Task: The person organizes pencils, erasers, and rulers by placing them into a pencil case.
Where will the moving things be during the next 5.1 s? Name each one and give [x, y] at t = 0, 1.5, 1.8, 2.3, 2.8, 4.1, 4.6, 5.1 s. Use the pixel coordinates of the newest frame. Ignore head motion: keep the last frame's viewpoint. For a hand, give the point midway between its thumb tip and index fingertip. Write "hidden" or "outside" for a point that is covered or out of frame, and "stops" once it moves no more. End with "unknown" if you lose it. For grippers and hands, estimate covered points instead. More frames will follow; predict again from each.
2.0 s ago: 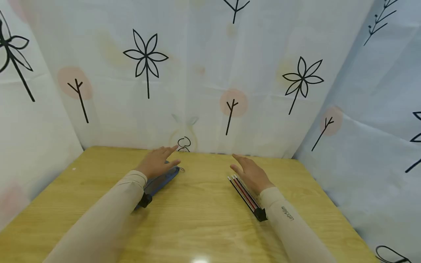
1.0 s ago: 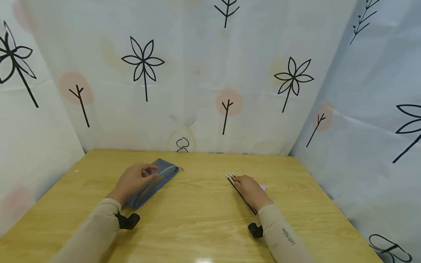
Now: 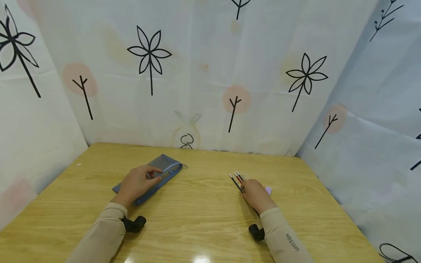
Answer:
blue mesh pencil case: [151, 180] [160, 184] [160, 183] [165, 186] [170, 190] [182, 193] stops
black striped pencil: [243, 194] [237, 194] [236, 195] [224, 198] [212, 201] [200, 199] [197, 195] [193, 196]
left hand: [160, 177] [161, 175] [162, 175] [166, 176] [172, 179] [186, 182] [188, 183] [190, 184]
right hand: [240, 195] [235, 190] [233, 191] [220, 194] [209, 197] [197, 193] [195, 190] [193, 188]

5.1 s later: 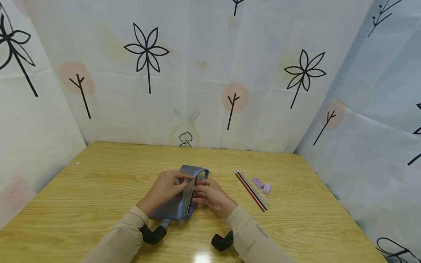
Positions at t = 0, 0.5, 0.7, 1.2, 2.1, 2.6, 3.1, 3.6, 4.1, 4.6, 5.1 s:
right hand: [192, 186] [190, 186] [189, 186] [187, 188] [190, 184] [219, 173] [245, 180] [244, 186] stops

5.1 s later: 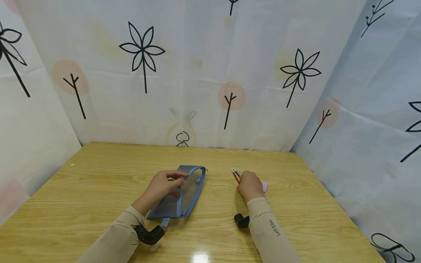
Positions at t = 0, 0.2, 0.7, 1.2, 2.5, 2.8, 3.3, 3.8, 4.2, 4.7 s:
red pencil: [241, 185] [238, 186] [237, 188] [233, 189] [225, 186] [221, 187] [215, 188] [214, 189] [213, 188] [211, 190]
right hand: [241, 189] [239, 190] [235, 189] [230, 185] [224, 181] [219, 182] [215, 183] [213, 184] [211, 184] [209, 186]

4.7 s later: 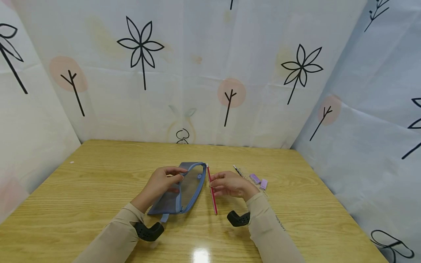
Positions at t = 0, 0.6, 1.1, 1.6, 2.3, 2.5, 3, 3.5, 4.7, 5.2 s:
red pencil: [212, 190] [210, 191] [204, 191] [198, 191] [194, 191] [193, 191] [191, 191] [187, 194] hidden hidden
left hand: [183, 174] [184, 175] [185, 176] [186, 176] [188, 177] stops
right hand: [209, 183] [207, 185] [201, 185] [196, 184] [193, 184] [191, 185] [188, 187] [187, 185] [188, 186] [201, 176]

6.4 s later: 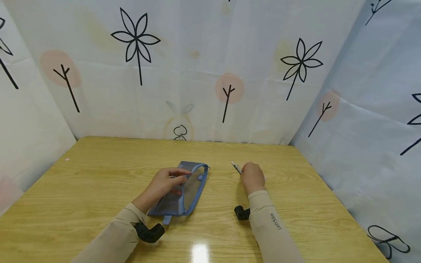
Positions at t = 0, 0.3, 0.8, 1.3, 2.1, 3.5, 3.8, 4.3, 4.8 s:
dark blue striped pencil: [241, 173] [241, 173] [244, 179] [243, 183] [238, 184] [230, 180] [229, 180] [223, 178] [217, 178]
right hand: [242, 175] [242, 175] [242, 177] [238, 178] [233, 178] [228, 174] [227, 174] [222, 172] [217, 172]

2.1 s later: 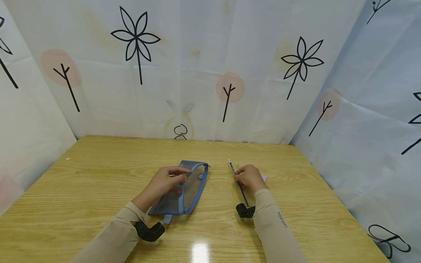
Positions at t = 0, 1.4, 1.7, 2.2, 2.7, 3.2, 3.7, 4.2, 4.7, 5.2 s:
dark blue striped pencil: [239, 183] [230, 180] [229, 180] [223, 177] [218, 177] [212, 179] [214, 184] [215, 188] [210, 188] [203, 189]
right hand: [233, 177] [229, 174] [228, 173] [223, 172] [217, 172] [211, 173] [211, 178] [210, 182] [206, 183] [201, 183]

